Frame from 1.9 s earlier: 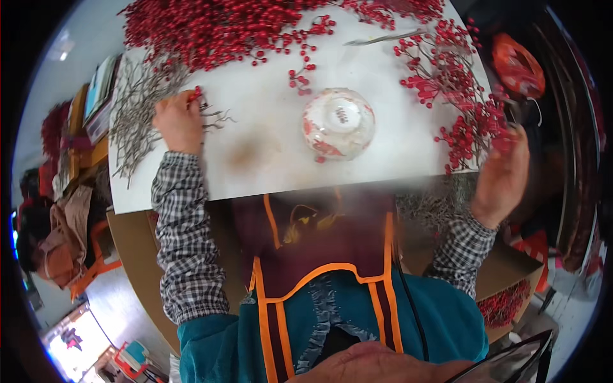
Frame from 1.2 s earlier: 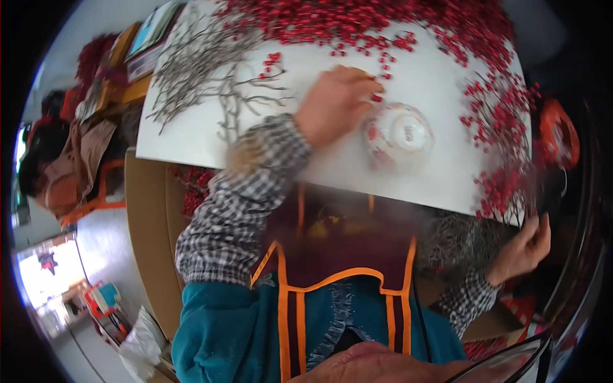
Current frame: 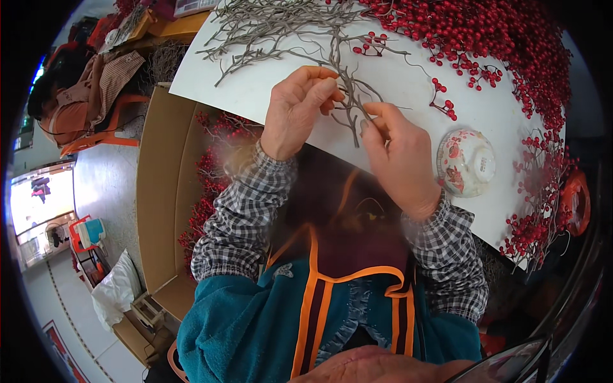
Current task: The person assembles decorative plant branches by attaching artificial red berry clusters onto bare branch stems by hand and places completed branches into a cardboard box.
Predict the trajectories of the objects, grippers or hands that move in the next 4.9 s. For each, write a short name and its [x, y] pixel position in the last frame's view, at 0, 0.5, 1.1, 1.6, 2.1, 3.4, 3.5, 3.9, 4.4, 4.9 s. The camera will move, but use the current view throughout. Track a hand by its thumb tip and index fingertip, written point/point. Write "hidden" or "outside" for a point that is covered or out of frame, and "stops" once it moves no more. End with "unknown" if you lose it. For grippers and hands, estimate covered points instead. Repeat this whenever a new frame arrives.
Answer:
gray branch stem: [347, 96] [362, 85] [379, 106] [415, 127] [406, 138] [483, 159] [483, 156] [478, 158] [475, 164] [468, 170]
gray branch stem: [335, 43] [347, 38] [327, 80] [298, 43] [301, 62] stops
red berry cluster: [442, 100] [442, 100] [442, 100] [442, 100] [442, 100] [407, 96] [399, 99] [395, 114] [403, 116] [412, 138]
left hand: [332, 83]/[335, 73] [348, 78]/[354, 70] [331, 61]/[328, 46] [313, 48]/[307, 43] [378, 107]/[390, 114] [418, 116]/[434, 100] [415, 122]/[428, 103] [423, 122]/[429, 111] [443, 144]/[442, 117] [451, 167]/[451, 141]
right hand: [357, 131]/[369, 105] [366, 125]/[374, 94] [417, 174]/[410, 145] [440, 226]/[439, 196] [438, 233]/[438, 206] [494, 181]/[495, 176] [492, 177]/[494, 172] [488, 177]/[490, 167] [488, 179]/[490, 172] [472, 185]/[473, 177]

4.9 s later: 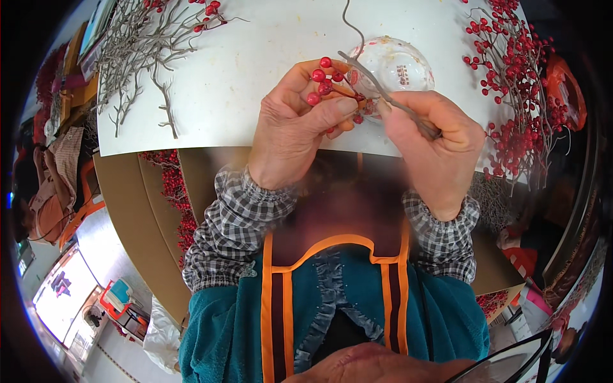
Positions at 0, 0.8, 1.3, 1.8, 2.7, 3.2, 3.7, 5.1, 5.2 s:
gray branch stem: [383, 94] [372, 105] [366, 103] [460, 133] [467, 135] [468, 139] [451, 106] [390, 117] [388, 117]
red berry cluster: [328, 82] [334, 96] [319, 88] [447, 78] [521, 77] [526, 78] [511, 56] [450, 56] [448, 56]
red berry cluster: [209, 16] [209, 16] [209, 16] [209, 16] [242, 27] [250, 41] [262, 32] [332, 130] [332, 132]
left hand: [350, 101]/[344, 69] [352, 107]/[346, 77] [346, 109]/[343, 62] [266, 36]/[253, 15] [243, 49]/[235, 32] [252, 45]/[254, 28] [243, 13]/[247, 6] [348, 125]/[344, 115] [349, 128]/[344, 118]
right hand: [389, 113]/[387, 101] [379, 120]/[382, 108] [377, 131]/[379, 112] [470, 124]/[472, 113] [490, 107]/[476, 98] [480, 119]/[472, 112] [451, 103]/[448, 105] [378, 122]/[387, 111] [374, 122]/[385, 113]

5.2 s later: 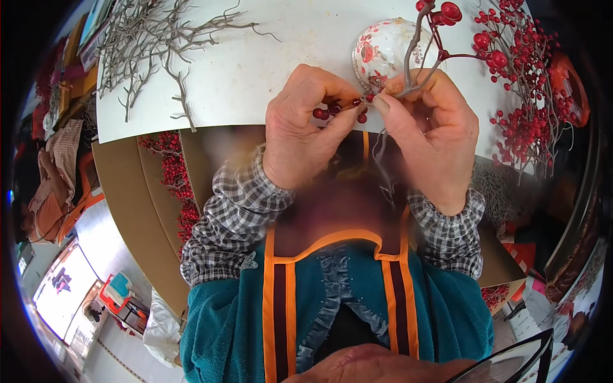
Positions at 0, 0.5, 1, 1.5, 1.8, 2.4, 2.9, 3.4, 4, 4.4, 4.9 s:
gray branch stem: [397, 96] [393, 101] [396, 106] [394, 110] [388, 115] [384, 102] [459, 93] [482, 102] [495, 91] [483, 68] [426, 43]
red berry cluster: [460, 33] [452, 38] [458, 43] [455, 45] [430, 47] [409, 13] [456, 25] [449, 53] [491, 42] [470, 25] outside
red berry cluster: [338, 109] [341, 115] [356, 124] [360, 129] [360, 134] [370, 131] [437, 113] hidden hidden hidden hidden
red berry cluster: hidden hidden hidden hidden hidden outside outside outside [319, 16] [336, 65] [372, 59]
left hand: [355, 108]/[350, 97] [348, 112]/[354, 101] [359, 122]/[366, 104] [358, 124]/[365, 110] [355, 123]/[363, 114] [352, 119]/[360, 104] [421, 71]/[441, 61] outside [322, 13]/[316, 8] [330, 77]/[338, 53] [402, 74]/[406, 47]
right hand: [383, 100]/[394, 92] [379, 105]/[392, 93] [382, 109]/[393, 99] [384, 113]/[395, 101] [376, 116]/[386, 105] [396, 140]/[403, 108] [444, 121]/[417, 110] [461, 130]/[443, 124] [487, 102]/[484, 83] [478, 89]/[477, 82] [427, 97]/[436, 67]

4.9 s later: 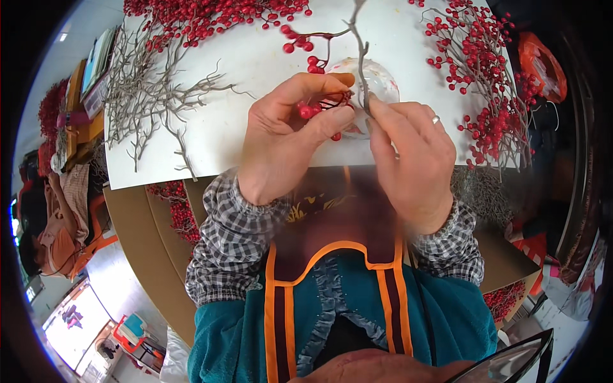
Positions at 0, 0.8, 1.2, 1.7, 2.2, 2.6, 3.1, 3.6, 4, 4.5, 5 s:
gray branch stem: [364, 81] [320, 92] [310, 97] [314, 115] [307, 86] [305, 89] [297, 86] [289, 96] [285, 94] [283, 90] [280, 96]
red berry cluster: [305, 46] [230, 66] [216, 72] [259, 70] [291, 49] [295, 52] [284, 46] [270, 55] [274, 55] [278, 52] [273, 56]
red berry cluster: hidden hidden hidden hidden [232, 121] [232, 114] [229, 117] [222, 126] [221, 126] [213, 115] [216, 121]
red berry cluster: [321, 108] [282, 101] [274, 115] [284, 133] [297, 131] [316, 130] stops
left hand: [344, 117]/[345, 91] [293, 91]/[293, 65] [292, 114]/[287, 77] [303, 143]/[301, 115] [315, 128]/[314, 108] [333, 130]/[334, 112] [336, 121]/[337, 105] [332, 121]/[335, 106] [332, 121]/[336, 107] [330, 119]/[337, 109] [330, 117]/[339, 111]
right hand: [375, 128]/[374, 101] [378, 138]/[376, 128] [390, 134]/[359, 135] [360, 177]/[340, 177] [393, 116]/[392, 103] [391, 105]/[387, 98] [384, 108]/[380, 98] [364, 118]/[362, 106] [361, 120]/[359, 108] [356, 118]/[356, 112] [353, 125]/[353, 116]

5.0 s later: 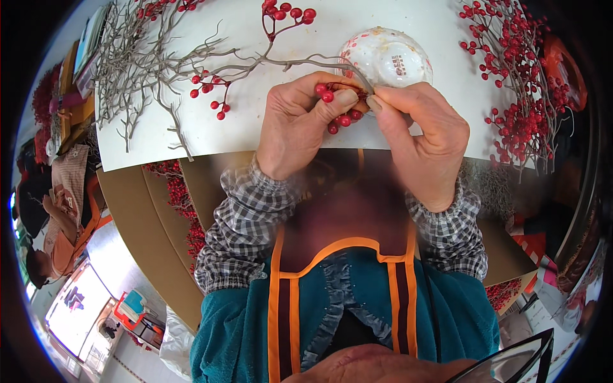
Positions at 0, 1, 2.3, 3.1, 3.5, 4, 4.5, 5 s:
gray branch stem: [292, 63] [304, 76] [317, 134] [355, 115] [352, 125] [345, 129] [345, 129] [352, 128]
red berry cluster: [285, 15] [263, 28] [320, 107] [327, 102] [318, 103] [314, 103] [311, 115] [323, 119]
red berry cluster: [211, 93] [198, 94] [224, 116] hidden hidden [271, 182] [274, 187] hidden
red berry cluster: [337, 105] [331, 114] [387, 159] [369, 144] [377, 126] [385, 130] stops
red berry cluster: hidden hidden [261, 33] [422, 152] [423, 145] [365, 115] [280, 83] [314, 85]
red berry cluster: hidden hidden [266, 13] [322, 19] stops
left hand: [352, 92]/[361, 86] [345, 111]/[345, 85] [261, 45]/[259, 26] [287, 31]/[278, 11] [397, 184]/[426, 160] [400, 221]/[412, 205] [318, 87]/[319, 66] [343, 90]/[351, 78]
right hand: [379, 104]/[381, 95] [421, 106]/[412, 89] [432, 104]/[425, 100] [426, 78]/[415, 76] [435, 83]/[424, 74] [440, 76]/[433, 64] [419, 63]/[420, 57] [409, 59]/[416, 57]

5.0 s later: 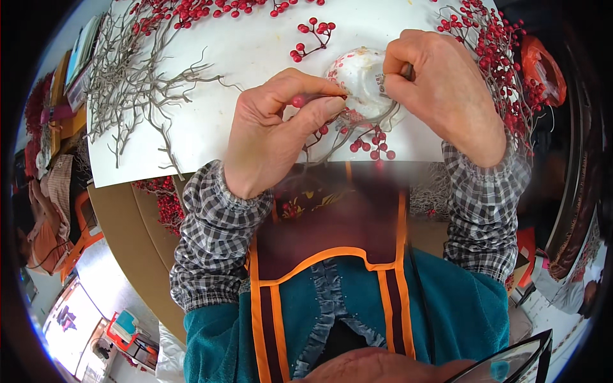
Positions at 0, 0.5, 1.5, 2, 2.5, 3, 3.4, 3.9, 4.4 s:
gray branch stem: [343, 142] [344, 141] [370, 143] [372, 145] [374, 147] [373, 146] [372, 148] [373, 148] [367, 150]
red berry cluster: [374, 146] [367, 150] [351, 173] [352, 176] [353, 178] [352, 176] [352, 178] [353, 177] [346, 179]
red berry cluster: [306, 101] [315, 107] [338, 115] [338, 117] [340, 117] [338, 117] [340, 119] [337, 120] [333, 122]
left hand: [335, 106]/[342, 95] [339, 109]/[347, 100] [352, 108]/[364, 100] [354, 109]/[365, 101] [357, 109]/[367, 102] [354, 107]/[364, 103] [355, 108]/[366, 106] [353, 111]/[358, 108] [353, 110]/[357, 109]
right hand: [395, 75]/[401, 72] [400, 98]/[399, 96] [388, 114]/[389, 107] [389, 116]/[391, 111] [388, 117]/[389, 112] [389, 116]/[390, 110] [391, 122]/[387, 112] [389, 124]/[385, 114] [382, 122]/[374, 113]

